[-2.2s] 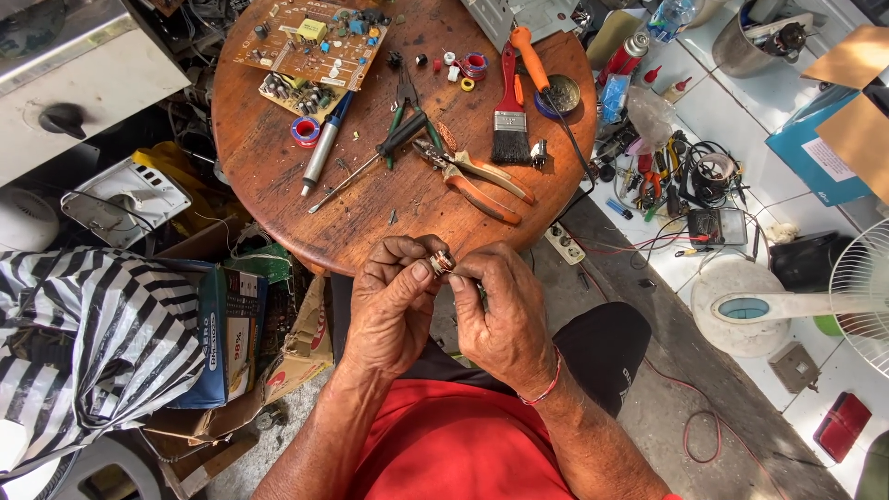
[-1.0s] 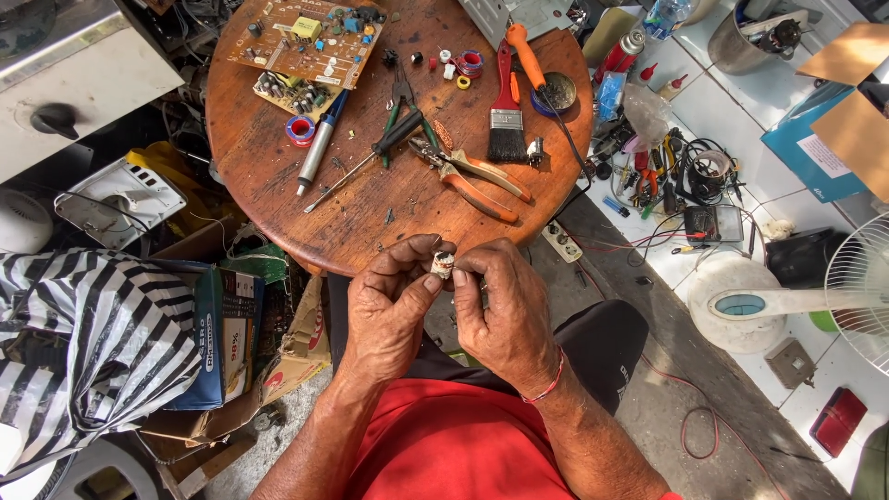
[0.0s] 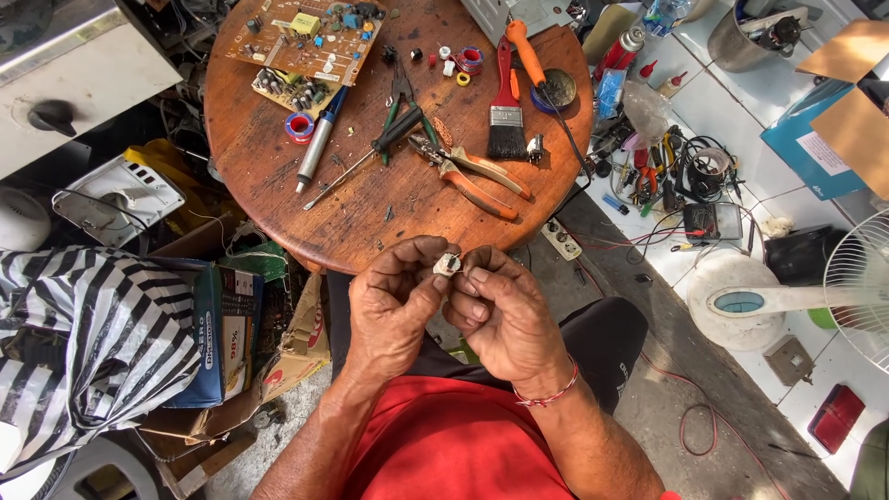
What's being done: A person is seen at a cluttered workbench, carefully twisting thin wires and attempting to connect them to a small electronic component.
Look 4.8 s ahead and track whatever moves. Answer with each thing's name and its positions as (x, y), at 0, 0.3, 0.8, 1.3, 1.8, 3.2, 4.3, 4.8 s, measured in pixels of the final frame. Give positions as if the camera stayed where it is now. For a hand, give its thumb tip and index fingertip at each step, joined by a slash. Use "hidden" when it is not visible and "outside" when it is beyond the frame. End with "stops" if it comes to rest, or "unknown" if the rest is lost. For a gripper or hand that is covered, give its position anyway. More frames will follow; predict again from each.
small white coil bobbin: (446, 265) (438, 262) (435, 270) (448, 274) (469, 256) (441, 236) (446, 237) (410, 210)
thin copper wire: hidden hidden (459, 267) (473, 266) (489, 251) hidden hidden hidden
left hand: (448, 279)/(441, 244) (436, 279)/(428, 241) (446, 282)/(427, 246) (456, 290)/(445, 262) (468, 262)/(470, 241) (439, 247)/(433, 225) (444, 248)/(446, 233) (410, 223)/(398, 209)
right hand: (472, 275)/(467, 268) (484, 270)/(476, 266) (465, 266)/(455, 264) (483, 264)/(476, 258) (509, 236)/(505, 241) (463, 274)/(460, 260) (529, 256)/(505, 288) (524, 343)/(523, 322)

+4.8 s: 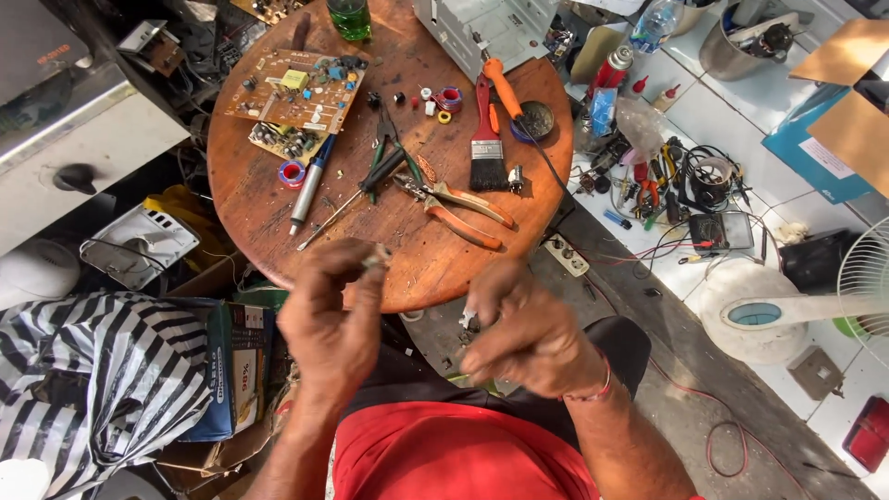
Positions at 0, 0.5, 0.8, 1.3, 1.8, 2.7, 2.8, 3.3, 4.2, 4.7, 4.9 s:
small white coil bobbin: (378, 257) (394, 294) (391, 267) (444, 354) (472, 385) (445, 366) (436, 355) (432, 331) (419, 294) (447, 339) (435, 337)
thin copper wire: hidden hidden (431, 319) (458, 311) (481, 304) (469, 308) (452, 314) (451, 337) (447, 389) (454, 306) (453, 304)
left hand: (378, 269)/(366, 257) (394, 311)/(387, 286) (389, 277)/(378, 262) (440, 369)/(444, 347) (478, 395)/(477, 387) (448, 368)/(454, 356) (437, 367)/(443, 353) (432, 340)/(439, 319) (407, 292)/(413, 284) (448, 325)/(445, 339) (430, 316)/(429, 335)
right hand: (479, 384)/(475, 365) (465, 308)/(464, 304) (458, 377)/(451, 361) (462, 286)/(450, 277) (478, 274)/(483, 265) (482, 326)/(483, 319) (458, 326)/(465, 324) (465, 354)/(480, 331) (463, 410)/(456, 346) (469, 277)/(450, 275) (444, 318)/(429, 302)

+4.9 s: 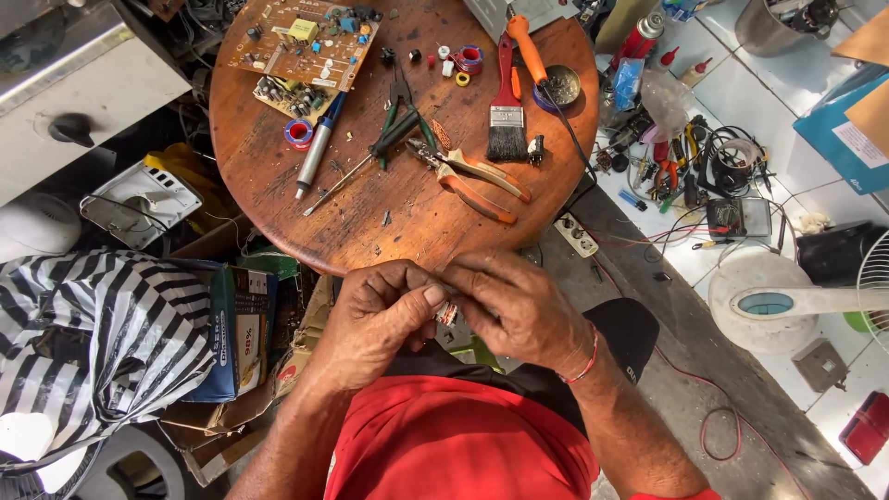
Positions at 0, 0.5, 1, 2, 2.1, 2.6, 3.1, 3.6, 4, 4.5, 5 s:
small white coil bobbin: (446, 311) (449, 298) (425, 276) (426, 267) (430, 287) hidden hidden hidden (458, 321) (451, 265) (437, 272)
thin copper wire: (468, 277) (466, 272) hidden hidden hidden (503, 260) (501, 258) (464, 316) (482, 302) hidden hidden
left hand: (442, 290)/(439, 309) (450, 282)/(448, 295) (414, 254)/(418, 269) (411, 250)/(420, 266) (419, 265)/(425, 283) (474, 330)/(473, 337) (480, 332)/(482, 326) (463, 335)/(448, 352) (454, 307)/(464, 314) (438, 260)/(446, 262) (417, 252)/(442, 264)
right hand: (455, 292)/(441, 275) (478, 280)/(469, 275) (462, 339)/(448, 337) (459, 334)/(451, 334) (471, 285)/(461, 280) (515, 263)/(519, 246) (509, 262)/(520, 259) (466, 306)/(450, 278) (486, 283)/(477, 273) (524, 238)/(515, 233) (459, 273)/(441, 254)

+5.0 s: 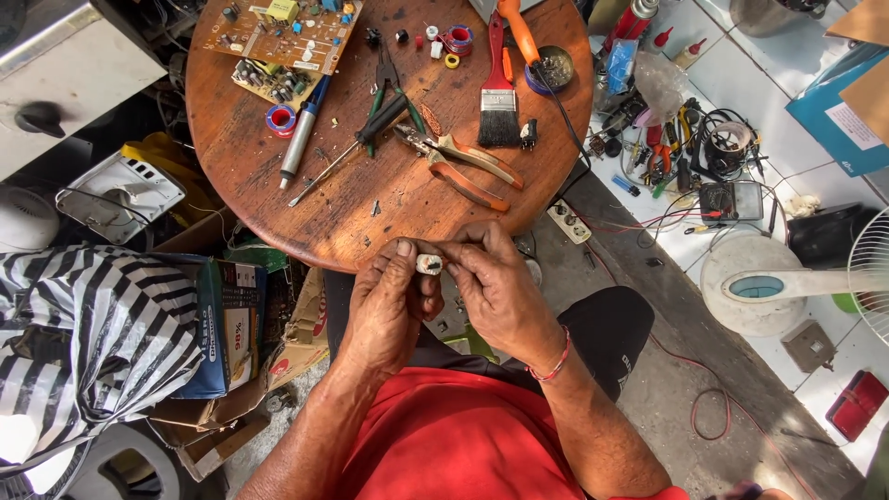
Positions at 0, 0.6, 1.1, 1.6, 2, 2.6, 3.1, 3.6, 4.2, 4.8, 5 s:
small white coil bobbin: (429, 264) (425, 266) (414, 262) (459, 278) (454, 274) (433, 285) (411, 297) (404, 325) (419, 358) (410, 290) (414, 286)
thin copper wire: hidden hidden (445, 290) (501, 257) (490, 251) (464, 273) (443, 292) (444, 297) (453, 287) (420, 256) (419, 253)
left hand: (408, 244)/(434, 255) (449, 276)/(430, 224) (425, 281)/(422, 244) (458, 283)/(446, 253) (464, 290)/(466, 253) (461, 309)/(446, 279) (407, 282)/(414, 274) (405, 296)/(409, 276) (422, 338)/(424, 341) (405, 300)/(413, 278) (418, 299)/(421, 272)
right hand: (451, 265)/(433, 246) (473, 261)/(447, 255) (479, 290)/(460, 302) (538, 252)/(513, 260) (526, 241)/(501, 248) (514, 239)/(493, 252) (514, 234)/(494, 246) (521, 221)/(503, 235) (536, 178)/(512, 188) (506, 134)/(499, 150) (494, 143)/(487, 160)

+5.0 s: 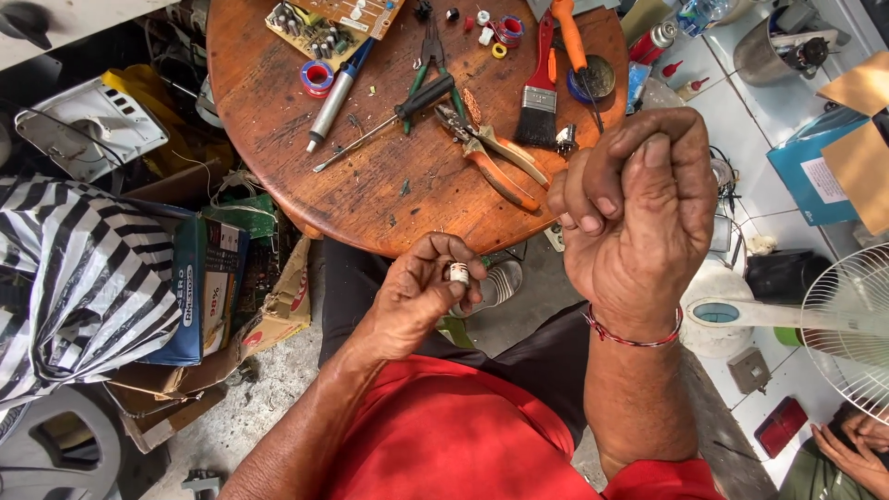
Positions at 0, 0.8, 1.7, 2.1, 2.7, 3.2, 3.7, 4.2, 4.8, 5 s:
small white coil bobbin: (458, 274) (418, 249) (448, 267) (429, 269) (443, 267) (453, 266) (457, 277) (455, 281) (461, 267) (449, 274)
thin copper wire: (521, 242) (511, 232) hidden hidden hidden hidden hidden hidden (516, 258) (518, 260)
left hand: (462, 287)/(467, 260) (408, 245)/(418, 239) (445, 266)/(465, 252) (435, 267)/(451, 255) (432, 267)/(454, 262) (485, 283)/(468, 262) (460, 259)/(470, 260) (454, 270)/(459, 262) (460, 275)/(473, 252) (470, 283)/(469, 263)
right hand: (651, 142)/(622, 158) (659, 157)/(630, 166) (553, 180)/(528, 171) (466, 240)/(448, 248) (460, 257)/(452, 262) (547, 233)/(525, 246) (527, 222)/(505, 236) (538, 217)/(519, 233) (577, 204)/(553, 219) (584, 205)/(559, 219)

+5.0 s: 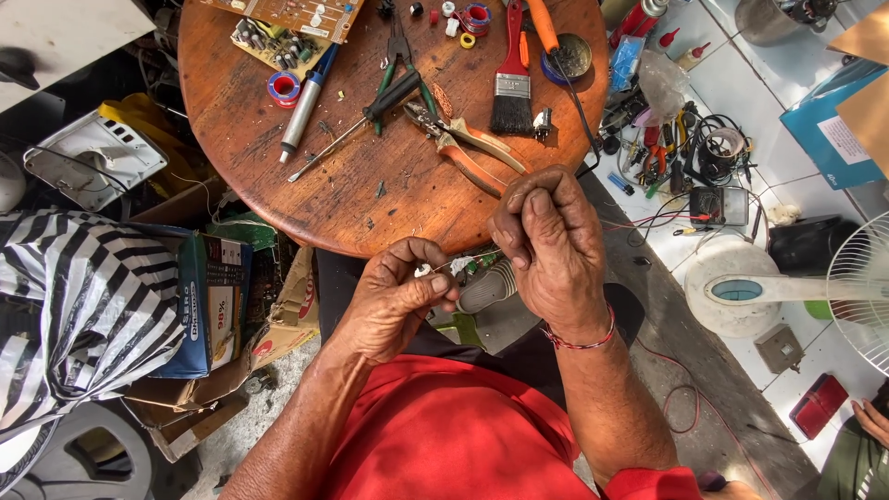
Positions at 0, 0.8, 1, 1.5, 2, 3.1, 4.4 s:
small white coil bobbin: (424, 274) (431, 271) (429, 261) (408, 276) (423, 260) (416, 243) (380, 226)
thin copper wire: (472, 256) (483, 251) hidden hidden hidden (445, 334) hidden
left hand: (444, 281)/(444, 261) (432, 285)/(422, 262) (428, 268)/(439, 250) (399, 264)/(424, 262) (409, 248)/(428, 244) (410, 243)/(410, 229) (370, 225)/(373, 216)
right hand: (534, 193)/(512, 211) (571, 171)/(548, 185) (577, 160)/(556, 177) (436, 249)/(436, 258) (467, 264)/(463, 269) (473, 393)/(473, 391) (503, 420)/(509, 425)

